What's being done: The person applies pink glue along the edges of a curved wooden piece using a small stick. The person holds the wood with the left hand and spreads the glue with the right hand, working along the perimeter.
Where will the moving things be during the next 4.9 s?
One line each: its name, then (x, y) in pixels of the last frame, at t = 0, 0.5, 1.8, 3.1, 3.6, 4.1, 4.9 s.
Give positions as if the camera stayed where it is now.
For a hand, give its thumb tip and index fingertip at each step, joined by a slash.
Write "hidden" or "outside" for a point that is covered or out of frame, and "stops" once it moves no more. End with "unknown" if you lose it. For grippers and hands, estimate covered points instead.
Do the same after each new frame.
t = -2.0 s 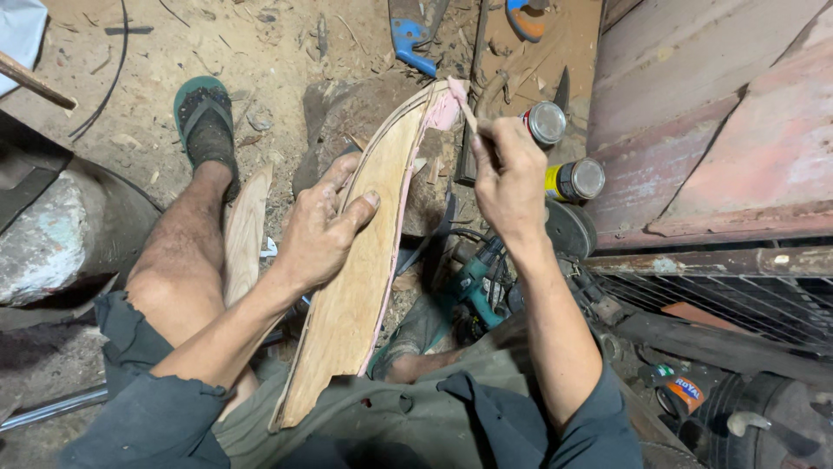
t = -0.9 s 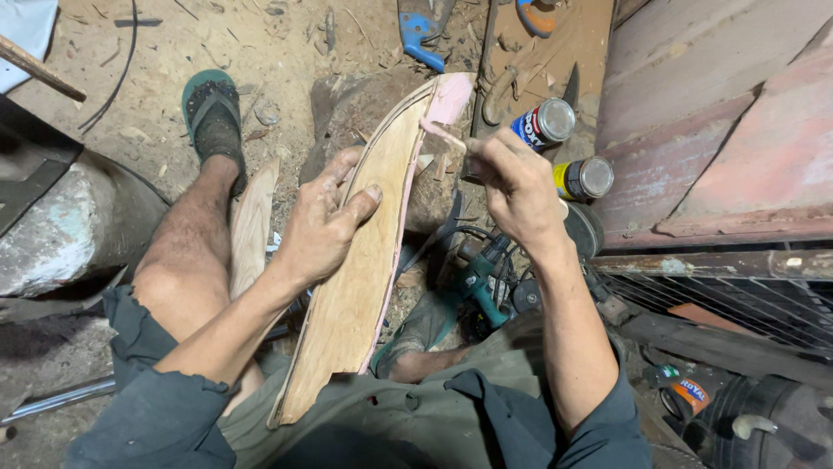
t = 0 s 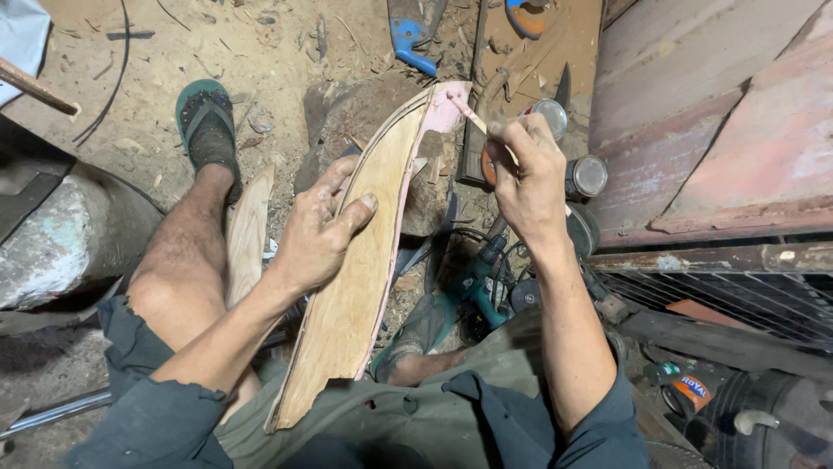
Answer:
small wooden glue stick: (491, 134) (478, 153) (495, 143) (491, 149) (505, 136) (506, 133) (487, 142)
right hand: (491, 145)/(493, 131) (475, 165)/(487, 150) (492, 154)/(495, 146) (493, 157)/(504, 152) (504, 145)/(518, 141) (506, 146)/(514, 139) (494, 146)/(495, 135)

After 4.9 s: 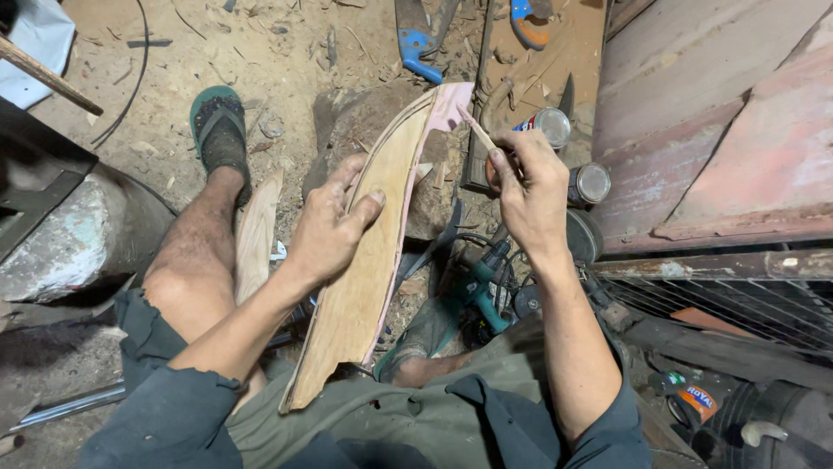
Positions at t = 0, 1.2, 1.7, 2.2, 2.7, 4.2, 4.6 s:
curved wooden piece with pink glued edges: (370, 257) (373, 167) (351, 219) (339, 242) (350, 243) stops
small wooden glue stick: (492, 149) (469, 207) (441, 233) (529, 171) (521, 172) (507, 169) (526, 158)
left hand: (377, 198)/(374, 163) (386, 194)/(406, 177) (367, 172)/(399, 158) (359, 181)/(413, 174) (354, 181)/(413, 175) (349, 186)/(410, 188) (353, 184)/(411, 190)
right hand: (499, 153)/(500, 142) (453, 164)/(447, 167) (407, 208)/(402, 201) (516, 174)/(514, 165) (518, 177)/(523, 161) (496, 173)/(506, 167) (523, 162)/(528, 157)

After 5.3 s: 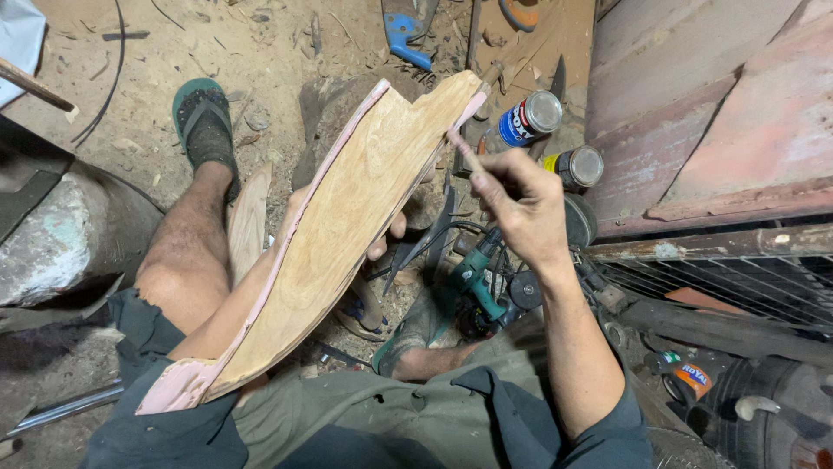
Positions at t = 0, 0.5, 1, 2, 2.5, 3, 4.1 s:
curved wooden piece with pink glued edges: (338, 228) (338, 230) (340, 234) (339, 231) (338, 230) (336, 233) (364, 209)
small wooden glue stick: (480, 173) (505, 135) (528, 123) (493, 164) (489, 163) (450, 182) (456, 208)
left hand: (336, 167)/(397, 174) (335, 168)/(397, 175) (339, 172)/(397, 180) (335, 167)/(395, 169) (338, 171)/(395, 171) (338, 167)/(394, 167) (348, 144)/(387, 127)
right hand: (479, 173)/(480, 167) (497, 145)/(506, 139) (526, 128)/(531, 117) (487, 167)/(489, 158) (484, 167)/(489, 158) (444, 183)/(453, 176) (419, 191)/(422, 192)

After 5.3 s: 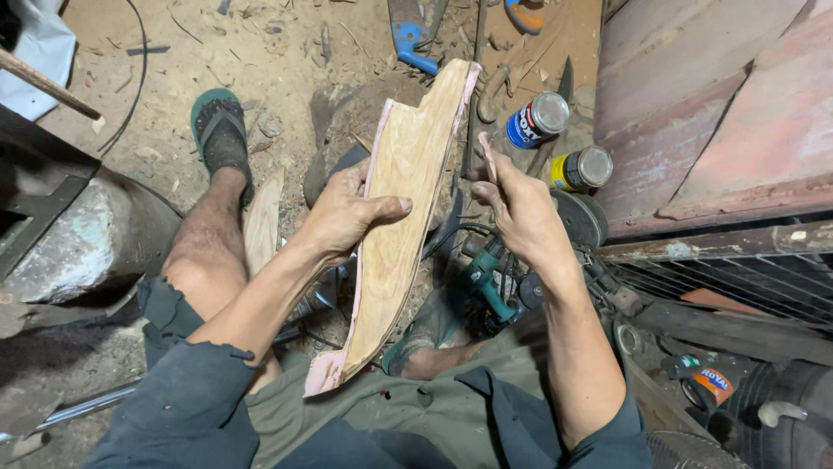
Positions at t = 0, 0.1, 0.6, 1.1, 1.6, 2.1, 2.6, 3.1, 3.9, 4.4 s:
small wooden glue stick: (495, 177) (490, 173) (483, 172) (493, 166) (489, 177) (487, 168) (481, 184) (501, 143) (516, 133) (489, 168)
right hand: (481, 182)/(482, 148) (478, 181)/(479, 152) (475, 180)/(481, 167) (490, 176)/(490, 153) (492, 191)/(486, 163) (487, 173)/(486, 152) (494, 187)/(482, 169) (511, 151)/(506, 132) (519, 134)/(520, 121) (501, 176)/(490, 161)

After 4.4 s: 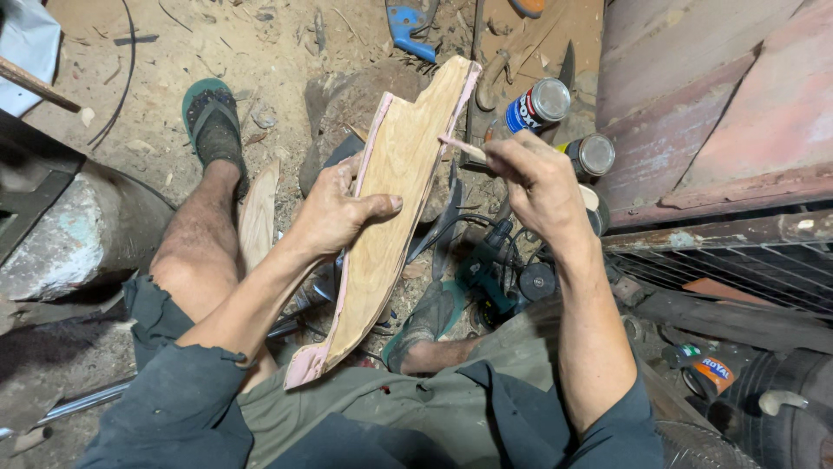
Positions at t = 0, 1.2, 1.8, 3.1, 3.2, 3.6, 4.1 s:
curved wooden piece with pink glued edges: (385, 225) (380, 218) (380, 221) (379, 222) (381, 223) (381, 217) (378, 203)
small wooden glue stick: (485, 156) (475, 158) (486, 151) (490, 150) (492, 140) (493, 154) (461, 163)
left hand: (396, 204)/(399, 168) (391, 193)/(396, 154) (394, 196)/(399, 157) (392, 196)/(396, 154) (395, 199)/(401, 155) (391, 193)/(394, 154) (384, 185)/(380, 146)
right hand: (498, 165)/(487, 149) (479, 167)/(474, 150) (480, 158)/(483, 142) (486, 159)/(488, 142) (489, 149)/(491, 131) (490, 160)/(492, 148) (468, 182)/(464, 162)

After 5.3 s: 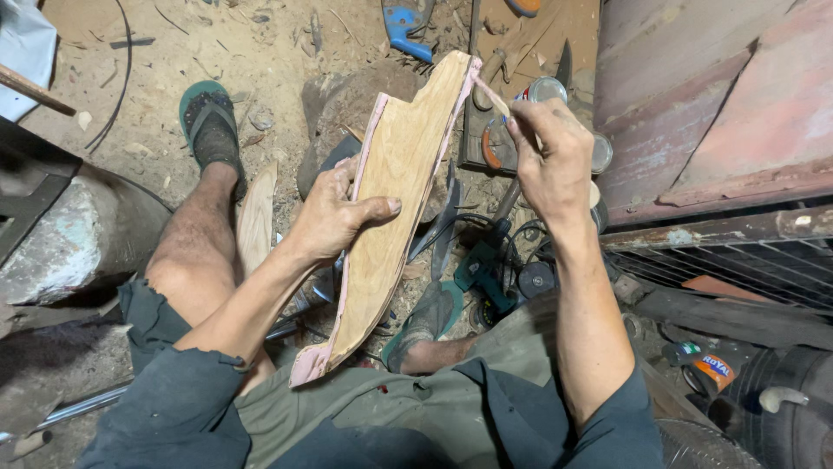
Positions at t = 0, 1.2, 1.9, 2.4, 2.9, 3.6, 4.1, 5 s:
curved wooden piece with pink glued edges: (384, 224) (381, 224) (373, 215) (366, 216) (364, 207) (364, 210) (368, 209) (359, 203)
small wooden glue stick: (509, 117) (498, 136) (473, 174) (442, 175) (455, 187) (444, 212) (457, 161) (447, 202)
left hand: (396, 207)/(399, 173) (393, 204)/(397, 162) (385, 190)/(389, 154) (376, 190)/(381, 148) (370, 184)/(374, 154) (371, 185)/(370, 149) (376, 188)/(377, 154) (365, 178)/(364, 147)
right hand: (513, 119)/(515, 104) (492, 141)/(497, 125) (472, 178)/(471, 160) (442, 183)/(444, 173) (457, 194)/(452, 182) (447, 212)/(440, 224) (458, 168)/(458, 149) (446, 206)/(447, 189)

